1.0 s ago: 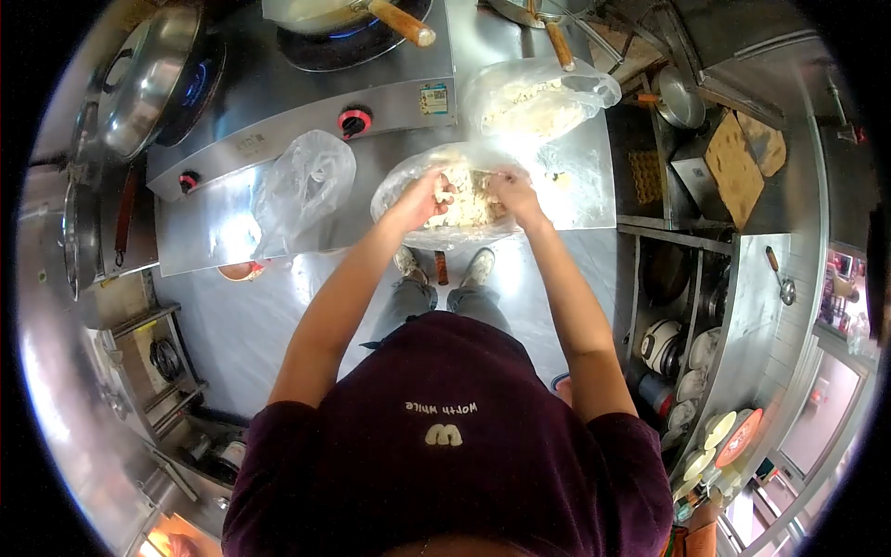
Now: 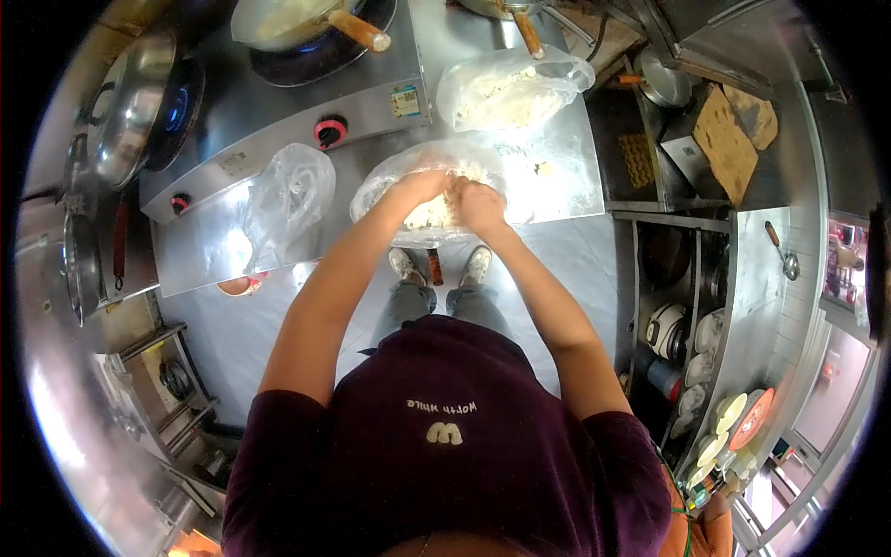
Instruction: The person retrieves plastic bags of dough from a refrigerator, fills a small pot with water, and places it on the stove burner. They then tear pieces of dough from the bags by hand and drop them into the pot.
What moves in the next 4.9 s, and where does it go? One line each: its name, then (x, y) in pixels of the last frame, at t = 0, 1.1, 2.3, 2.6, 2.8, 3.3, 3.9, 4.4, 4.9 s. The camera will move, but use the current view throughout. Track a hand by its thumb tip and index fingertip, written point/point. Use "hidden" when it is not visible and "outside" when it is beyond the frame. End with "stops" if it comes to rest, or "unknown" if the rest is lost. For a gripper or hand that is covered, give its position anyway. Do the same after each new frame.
handful of dough pieces: (451, 187) (449, 196) (441, 196) (427, 186) (355, 116) (234, 2) hidden hidden hidden
left hand: (452, 183)/(452, 166) (433, 179)/(439, 178) (409, 191)/(420, 177) (388, 183)/(402, 161) (315, 115)/(335, 88) (196, 41)/(210, 27) (406, 173)/(414, 152) (435, 153)/(443, 136) (418, 196)/(413, 187)
right hand: (454, 193)/(458, 187) (472, 178)/(463, 174) (481, 178)/(457, 167) (471, 166)/(444, 149) (395, 79)/(373, 69) outside (474, 165)/(474, 159) (474, 183)/(470, 177) (464, 219)/(457, 213)

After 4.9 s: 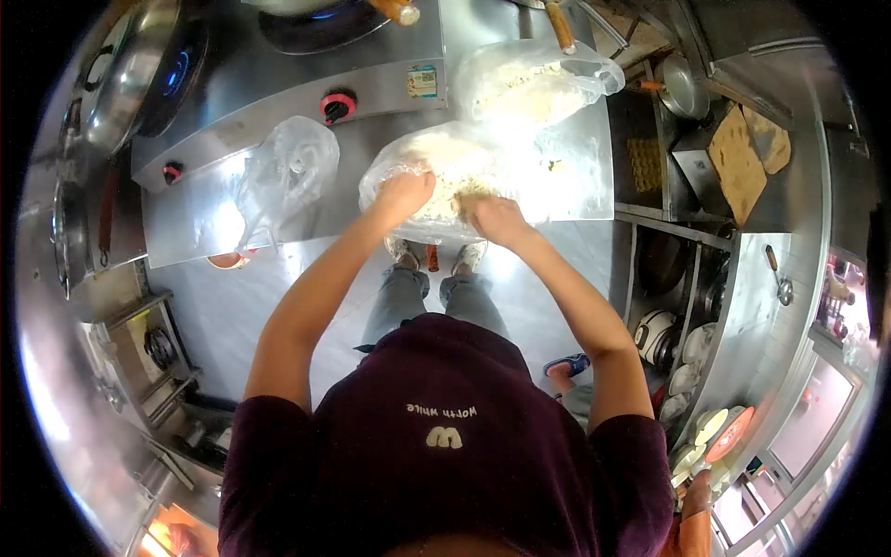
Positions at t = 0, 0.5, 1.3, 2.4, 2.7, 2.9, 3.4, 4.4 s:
small piece of dough: hidden hidden hidden (489, 148) (451, 181) (426, 205) outside hidden
empty clear plastic bag: (290, 173) (290, 173) (290, 173) (290, 173) (290, 173) (290, 173) (290, 173) (309, 169)
smaller plastic bag of dough: (535, 88) (535, 88) (535, 88) (535, 88) (535, 88) (535, 88) (535, 88) (514, 88)
left hand: (426, 182)/(421, 172) (399, 200)/(392, 195) (410, 182)/(411, 167) (430, 180)/(420, 182) (428, 163)/(451, 169) (423, 170)/(438, 172) outside (313, 199)/(302, 175)
right hand: (472, 211)/(465, 205) (463, 204)/(452, 194) (444, 214)/(434, 201) (487, 157)/(483, 148) (446, 195)/(438, 180) (478, 191)/(469, 174) (568, 205)/(574, 193) (556, 94)/(564, 79)

